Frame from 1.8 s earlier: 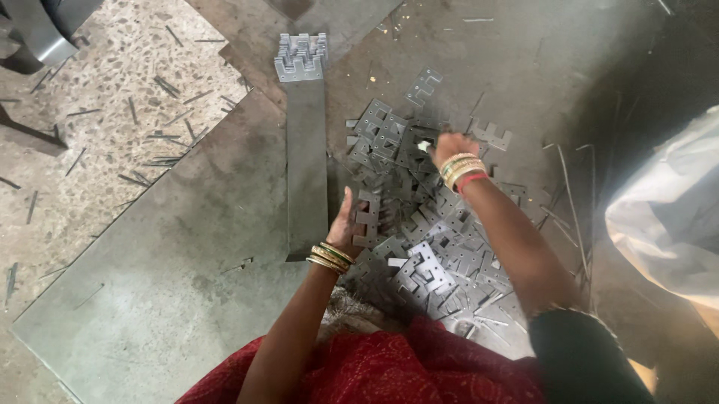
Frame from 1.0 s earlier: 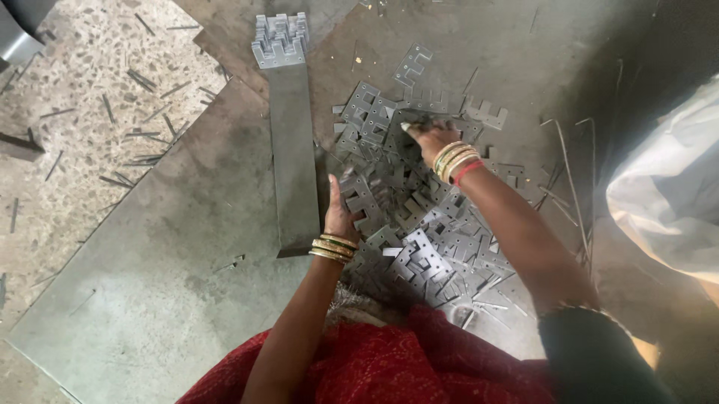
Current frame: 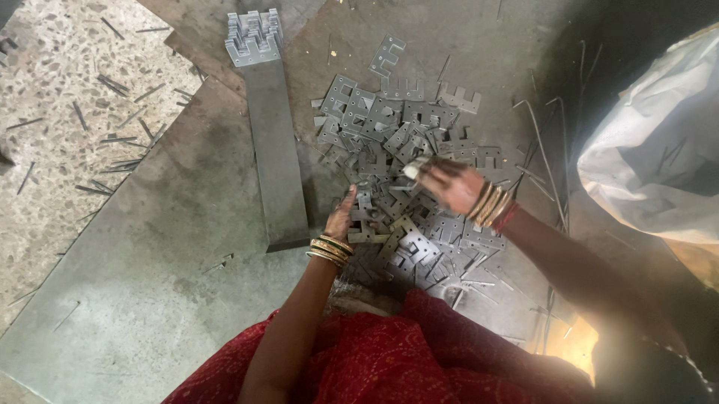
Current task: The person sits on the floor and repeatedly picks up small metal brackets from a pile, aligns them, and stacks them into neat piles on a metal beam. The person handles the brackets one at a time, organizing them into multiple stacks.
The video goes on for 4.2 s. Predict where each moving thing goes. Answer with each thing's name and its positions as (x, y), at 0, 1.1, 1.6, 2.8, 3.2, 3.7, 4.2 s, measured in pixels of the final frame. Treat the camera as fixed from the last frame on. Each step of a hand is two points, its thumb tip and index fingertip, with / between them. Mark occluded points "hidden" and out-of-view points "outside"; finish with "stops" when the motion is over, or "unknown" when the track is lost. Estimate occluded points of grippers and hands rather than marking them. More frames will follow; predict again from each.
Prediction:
bunch of E-shaped metal brackets: (362, 215) (366, 222) (367, 218) (377, 240) (378, 237) (371, 232) (369, 222)
E-shaped metal bracket: hidden hidden hidden (384, 211) (405, 207) hidden hidden
left hand: (350, 184)/(366, 196) (351, 188)/(376, 199) (333, 189)/(350, 193) (343, 195)/(398, 208) (340, 193)/(387, 199) (332, 191)/(382, 195) (331, 187)/(380, 191)
right hand: (431, 174)/(408, 164) (436, 182)/(416, 165) (421, 192)/(416, 165) (394, 202)/(392, 192) (420, 189)/(419, 183) (419, 217)/(426, 219) (431, 187)/(427, 179)

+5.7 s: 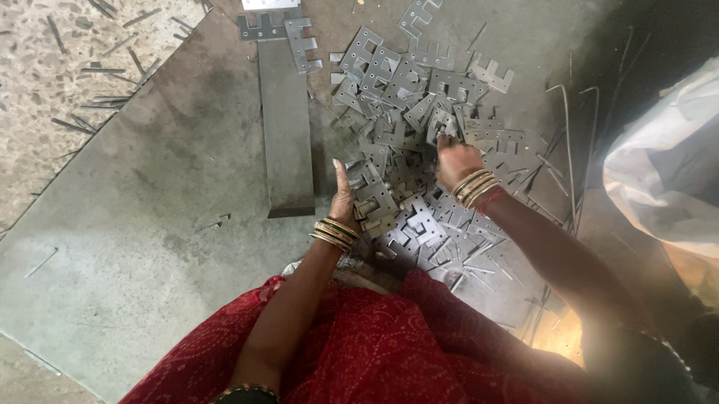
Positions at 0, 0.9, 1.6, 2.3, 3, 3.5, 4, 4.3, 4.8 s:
bunch of E-shaped metal brackets: (373, 198) (386, 194) (396, 206) (393, 208) (384, 206) (383, 206) (382, 206) (378, 203) (373, 204)
E-shaped metal bracket: hidden hidden hidden (462, 157) (424, 192) hidden hidden hidden hidden
left hand: (331, 163)/(375, 172) (396, 189)/(394, 179) (380, 162)/(406, 174) (364, 169)/(402, 184) (359, 169)/(396, 183) (358, 170)/(392, 181) (356, 173)/(385, 184) (354, 166)/(388, 176) (347, 172)/(381, 182)
right hand: (444, 160)/(447, 130) (476, 170)/(478, 153) (456, 204)/(451, 188) (464, 179)/(462, 159) (449, 198)/(447, 173) (475, 170)/(466, 158) (441, 168)/(448, 141) (435, 170)/(436, 167) (450, 140)/(459, 114)

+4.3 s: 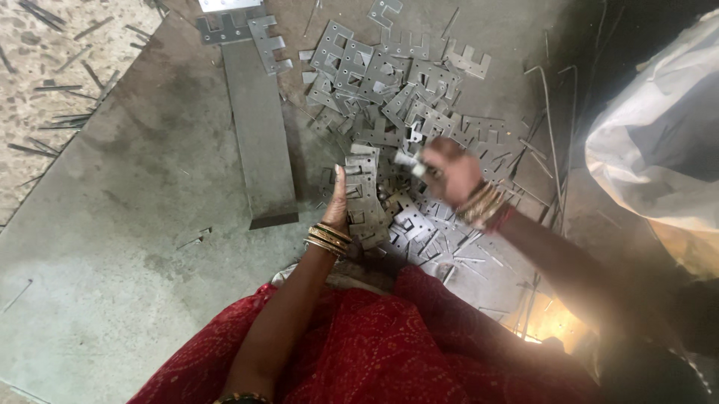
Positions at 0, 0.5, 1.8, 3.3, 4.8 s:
bunch of E-shaped metal brackets: (364, 200) (359, 202) (364, 210) (354, 211) (351, 203)
left hand: (336, 164)/(372, 171) (329, 172)/(366, 177) (344, 177)/(371, 184) (353, 190)/(362, 186) (319, 181)/(345, 180)
right hand: (420, 161)/(420, 159) (433, 130)/(440, 102) (451, 134)/(449, 100) (388, 140)/(370, 115) (392, 185)/(393, 162)

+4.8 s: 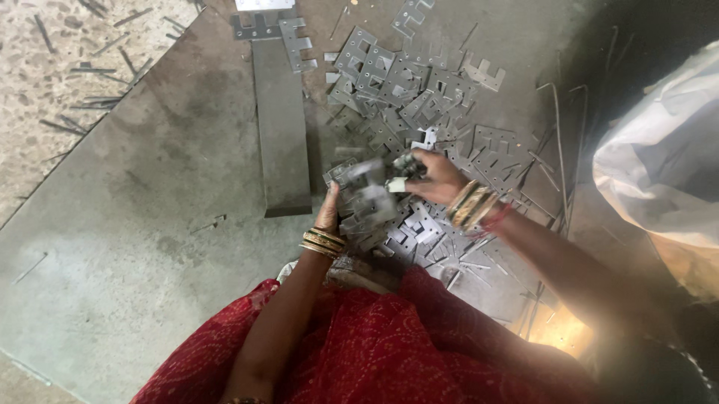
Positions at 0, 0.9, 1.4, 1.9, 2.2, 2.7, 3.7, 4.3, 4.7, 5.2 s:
bunch of E-shaped metal brackets: (362, 205) (352, 200) (357, 206) (361, 206) (354, 203) (359, 209) (338, 205) (344, 201) (343, 203) (352, 199)
E-shaped metal bracket: hidden hidden hidden hidden hidden hidden hidden hidden (390, 190) (390, 174)
left hand: (333, 180)/(356, 183) (327, 172)/(351, 173) (334, 162)/(366, 170) (335, 172)/(358, 171) (334, 175)/(351, 174) (345, 179)/(358, 178) (322, 181)/(339, 178) (315, 178)/(342, 176) (323, 179)/(342, 181) (344, 181)/(356, 178)
right hand: (403, 190)/(405, 168) (406, 185)/(404, 157) (426, 206)/(424, 184) (425, 178)/(404, 150) (427, 166)/(426, 155) (402, 239)/(392, 232) (377, 169)/(379, 145) (401, 182)/(398, 154) (406, 186)/(398, 178) (409, 170)/(403, 159)

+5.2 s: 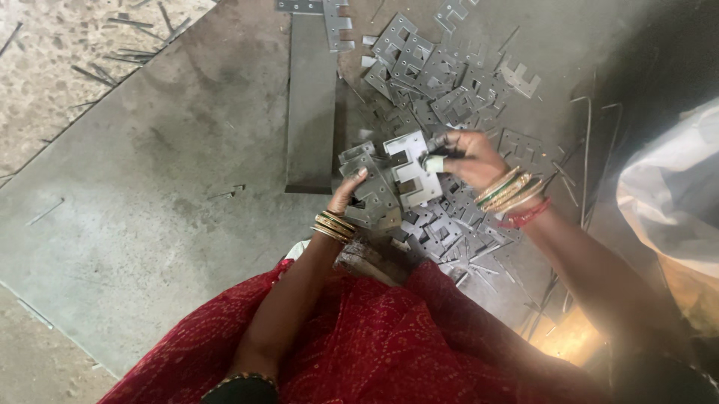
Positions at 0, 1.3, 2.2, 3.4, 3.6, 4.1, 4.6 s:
bunch of E-shaped metal brackets: (370, 189) (345, 147) (321, 137) (313, 144) (320, 145) (322, 152) (320, 152)
left hand: (364, 170)/(376, 169) (320, 169)/(323, 150) (278, 84)/(291, 85) (267, 108)/(295, 95) (265, 113)/(297, 104) (271, 114)/(302, 111) (294, 120)/(301, 112)
right hand: (433, 167)/(428, 155) (347, 169)/(360, 110) (334, 159)/(337, 108) (317, 164)/(335, 112) (325, 166)/(345, 109) (332, 168)/(340, 125) (331, 170)/(340, 123)

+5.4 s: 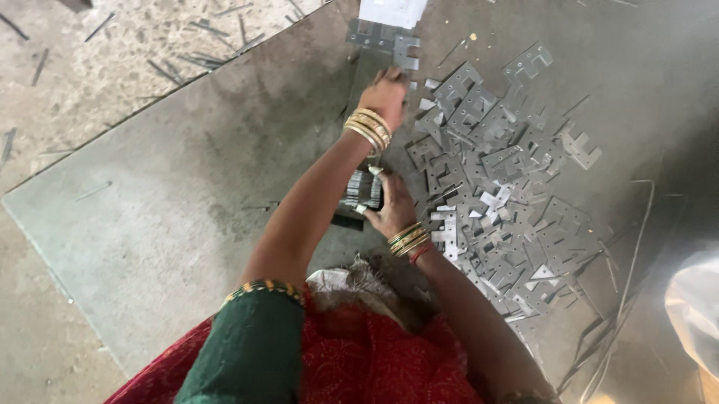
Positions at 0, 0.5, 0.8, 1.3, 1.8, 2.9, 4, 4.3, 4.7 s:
bunch of E-shaped metal brackets: (362, 189) (358, 196) (352, 187) (359, 181) (352, 182) (359, 188) (356, 178) (350, 175) (379, 60)
long flat metal beam: (362, 95) (362, 95) (362, 95) (362, 95) (362, 95) (362, 95) (354, 119) (354, 142) (350, 169)
E-shaped metal bracket: (406, 58) (405, 46) (367, 130) hidden hidden hidden hidden hidden hidden
E-shaped metal bracket: (372, 35) (372, 35) (372, 35) (372, 35) (372, 35) (359, 158) hidden hidden hidden
left hand: (406, 98)/(407, 78) (406, 77)/(416, 52) (346, 119)/(349, 108) (341, 155)/(349, 154) (377, 100)/(373, 87) (372, 166)/(376, 146) (360, 229)/(368, 217) (351, 271)/(365, 257) (350, 295)/(359, 281)
right hand: (362, 209)/(375, 169) (360, 215)/(371, 173) (358, 206)/(377, 166) (368, 201)/(389, 153) (367, 208)/(365, 164) (366, 203)/(385, 162) (371, 197)/(365, 156) (360, 202)/(360, 159) (377, 98)/(382, 39)

